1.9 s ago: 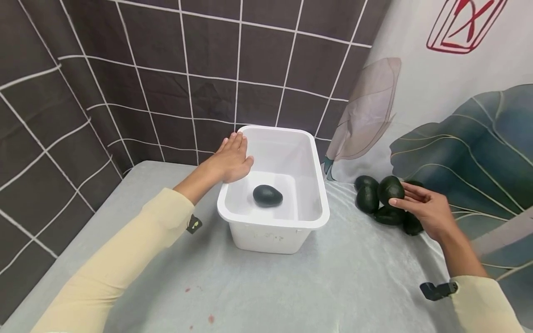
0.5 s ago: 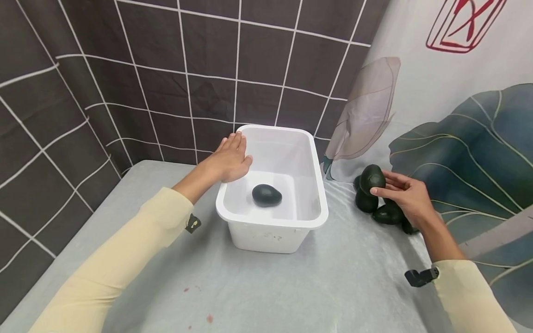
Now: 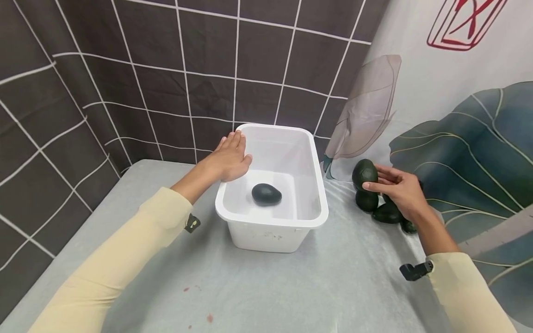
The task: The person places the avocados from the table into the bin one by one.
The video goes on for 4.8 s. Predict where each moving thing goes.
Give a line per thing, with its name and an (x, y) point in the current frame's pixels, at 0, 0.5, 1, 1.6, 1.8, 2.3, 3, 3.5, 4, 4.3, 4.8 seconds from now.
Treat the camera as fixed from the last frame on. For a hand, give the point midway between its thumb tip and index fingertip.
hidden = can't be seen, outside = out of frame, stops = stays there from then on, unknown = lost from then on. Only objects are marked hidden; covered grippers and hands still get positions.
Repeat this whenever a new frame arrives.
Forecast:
dark green avocado: (365, 175) (359, 171) (357, 167) (356, 161) (353, 159) (348, 153) (337, 147) (331, 143) (324, 140) (323, 139) (318, 138)
right hand: (373, 173) (367, 170) (365, 166) (364, 160) (362, 158) (357, 152) (345, 147) (337, 143) (331, 140) (330, 139) (325, 139)

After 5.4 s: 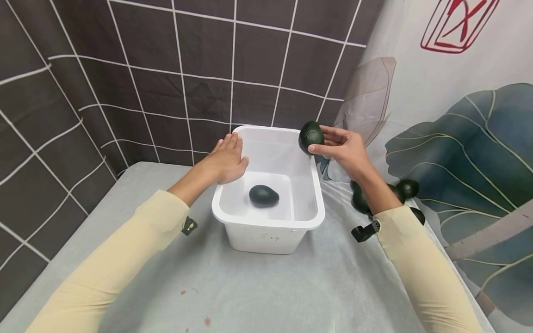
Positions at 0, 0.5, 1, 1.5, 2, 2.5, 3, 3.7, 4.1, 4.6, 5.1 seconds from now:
dark green avocado: (311, 138) (307, 137) (304, 135) (299, 132) (298, 133) (253, 172) stops
right hand: (319, 137) (314, 135) (311, 133) (308, 132) (307, 132) (307, 132) (312, 132) (318, 137) (321, 142) (331, 152) (340, 159)

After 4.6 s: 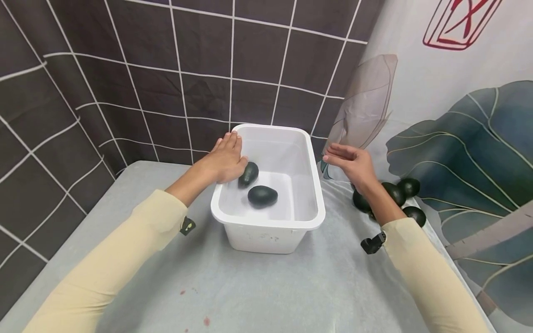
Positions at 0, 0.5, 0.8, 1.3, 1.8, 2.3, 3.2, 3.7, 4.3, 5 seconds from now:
right hand: (332, 150) (340, 157) (343, 160) (346, 162) (351, 164) (357, 166) (365, 172) (371, 177) (378, 181) (386, 182)

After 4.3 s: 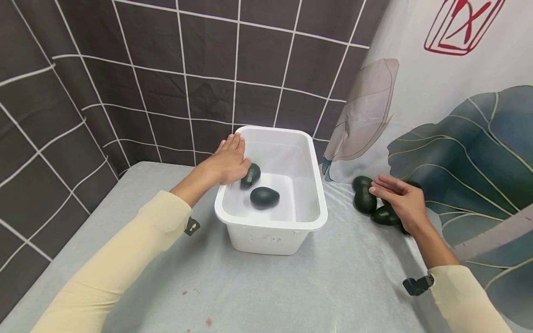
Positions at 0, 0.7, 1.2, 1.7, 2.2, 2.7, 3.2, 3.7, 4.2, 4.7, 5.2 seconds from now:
right hand: (380, 183) (387, 185) (397, 188) (406, 193) (419, 199) (435, 207) (433, 215) (425, 222) (423, 223) (423, 220) (431, 214)

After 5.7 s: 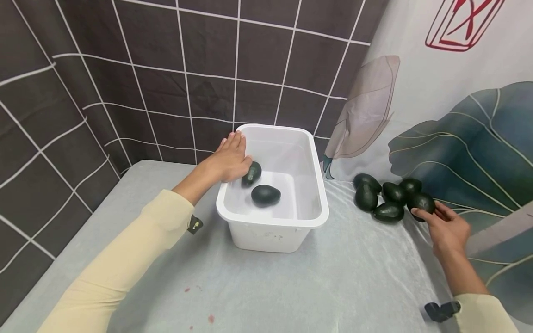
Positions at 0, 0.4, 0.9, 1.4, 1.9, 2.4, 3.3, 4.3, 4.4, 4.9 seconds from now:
dark green avocado: (421, 206) (419, 200) (411, 188) (399, 186) (397, 186) (393, 185) (387, 178) (385, 172) (385, 171) (379, 172)
right hand: (431, 205) (427, 198) (420, 187) (407, 184) (404, 184) (402, 184) (395, 176) (392, 170) (392, 170) (387, 171)

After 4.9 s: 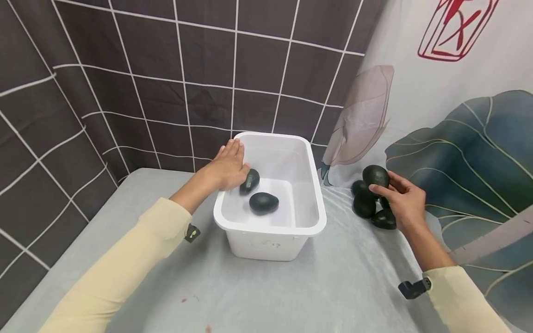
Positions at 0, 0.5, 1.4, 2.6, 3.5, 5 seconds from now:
dark green avocado: (376, 179) (374, 179) (374, 173) (362, 164) (348, 157) (333, 148)
right hand: (384, 177) (382, 177) (384, 172) (370, 163) (358, 156) (341, 147)

